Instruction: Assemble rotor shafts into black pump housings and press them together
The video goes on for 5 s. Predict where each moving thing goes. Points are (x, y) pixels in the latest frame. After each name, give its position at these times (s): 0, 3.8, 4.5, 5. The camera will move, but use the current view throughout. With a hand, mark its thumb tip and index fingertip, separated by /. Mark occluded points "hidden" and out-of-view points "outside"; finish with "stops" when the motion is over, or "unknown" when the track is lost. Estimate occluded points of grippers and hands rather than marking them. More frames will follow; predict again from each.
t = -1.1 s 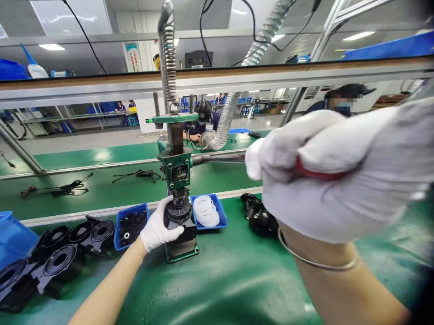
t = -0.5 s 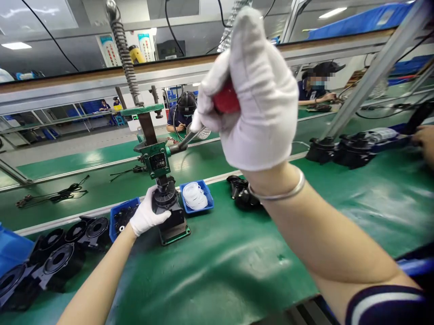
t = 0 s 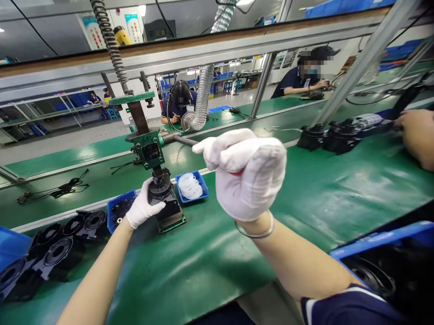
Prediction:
press lever with red knob: (191, 143) (166, 118) stops
black pump housing with rotor: (160, 190) (329, 143) (329, 143) hidden
black rotor shaft with disc: hidden (264, 188) (225, 217) (172, 226)
left hand: (167, 203)/(155, 178) (242, 270)/(242, 256) (223, 235)/(216, 217) (171, 233)/(173, 229)
right hand: (274, 127)/(235, 151) (263, 175)/(269, 174) (215, 212)/(204, 205) (182, 228)/(172, 211)

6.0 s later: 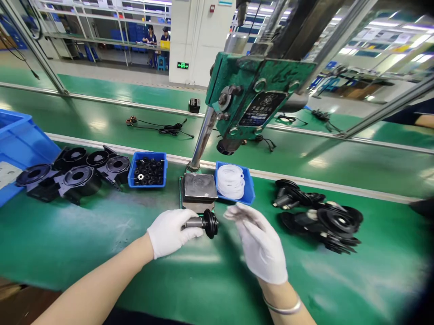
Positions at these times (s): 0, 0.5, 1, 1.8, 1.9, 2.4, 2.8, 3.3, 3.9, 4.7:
black rotor shaft with disc: (203, 223) (206, 230) (210, 235) (213, 230) stops
small black bushing ring: hidden hidden hidden hidden hidden hidden hidden (144, 149) (162, 171) (177, 193)
left hand: (199, 231)/(198, 223) (200, 237)/(198, 224) (200, 239)/(195, 234) (151, 166)/(149, 161) (153, 165)/(149, 161) (151, 168)/(147, 162) (152, 165)/(148, 159) (143, 146)/(146, 149) (159, 167)/(163, 164) (184, 183)/(180, 190)
right hand: (245, 220)/(240, 208) (210, 235)/(213, 221) (214, 243)/(215, 237) (219, 237)/(219, 227) (221, 236)/(220, 224) (224, 239)/(221, 228) (226, 241)/(222, 229) (224, 239)/(221, 227) stops

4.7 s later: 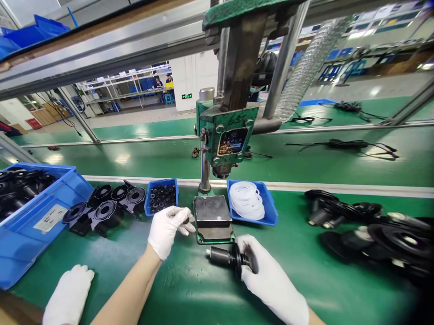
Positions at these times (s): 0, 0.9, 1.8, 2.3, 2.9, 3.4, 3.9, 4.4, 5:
black rotor shaft with disc: (232, 258) (247, 251) (249, 255) (252, 255) (247, 258) (256, 263) (258, 261) (263, 266) (251, 257)
small black bushing ring: (186, 219) (213, 235) (222, 242) (226, 240) (226, 243) (227, 245) (229, 240) (233, 245) (224, 240)
black pump housing: (134, 200) (134, 200) (134, 200) (134, 200) (134, 200) (134, 200) (134, 200) (134, 200) (120, 209)
left hand: (190, 209)/(189, 216) (216, 244)/(212, 225) (224, 248)/(223, 237) (226, 256)/(222, 217) (228, 238)/(223, 219) (236, 261)/(218, 218) (232, 239)/(217, 215) (236, 243)/(221, 217) (140, 205)/(135, 190)
right hand: (247, 271)/(241, 255) (254, 255)/(261, 248) (255, 263)/(266, 257) (258, 262)/(271, 258) (251, 263)/(261, 256) (263, 269)/(276, 265) (265, 268)/(281, 264) (267, 271)/(282, 267) (258, 261)/(263, 252)

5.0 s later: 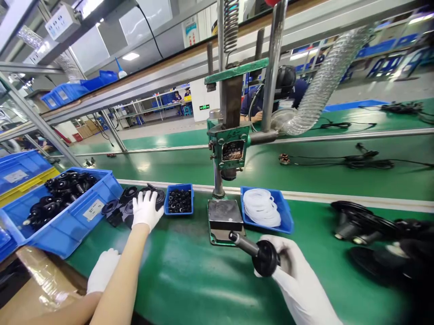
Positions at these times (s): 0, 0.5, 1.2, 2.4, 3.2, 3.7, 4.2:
black rotor shaft with disc: (258, 253) (256, 255) (260, 253) (254, 258) (237, 294) (234, 303) (231, 277)
black pump housing: (144, 207) (163, 246) (210, 258) (194, 261) (192, 277) (207, 287) (228, 283)
left hand: (161, 205)/(156, 192) (156, 232)/(156, 225) (212, 281)/(207, 238) (202, 261)/(198, 262) (182, 257)/(190, 250) (201, 277)/(207, 267) (228, 245)/(235, 252)
right hand: (263, 255)/(270, 250) (262, 257)/(267, 251) (268, 256)/(271, 249) (259, 264)/(276, 260) (255, 316)/(264, 303) (240, 323)/(240, 300) (233, 292)/(222, 258)

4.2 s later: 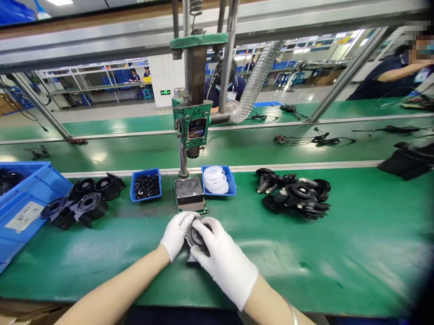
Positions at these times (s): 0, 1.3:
left hand: (195, 213)/(200, 218) (206, 256)/(188, 206)
right hand: (200, 247)/(190, 225) (217, 238)/(212, 216)

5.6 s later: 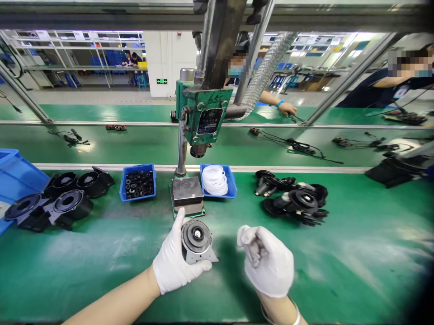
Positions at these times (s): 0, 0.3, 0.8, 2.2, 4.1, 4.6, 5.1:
black rotor shaft with disc: (196, 235) (197, 232) (196, 230) (198, 231) hidden hidden (206, 233)
black pump housing: (197, 242) (198, 240) (196, 238) (198, 238) hidden hidden (208, 243)
white gasket ring: hidden hidden (217, 170) (198, 233) hidden hidden hidden
black pump cover with spout: hidden hidden hidden hidden hidden outside (301, 270)
left hand: (205, 264)/(181, 209) (206, 257)/(180, 209) (199, 261)/(179, 208) (202, 255)/(184, 205) unknown
right hand: (258, 228)/(234, 239) (231, 176)/(228, 173) (223, 165)/(223, 170) (215, 235)/(206, 216) outside outside (320, 271)/(316, 269)

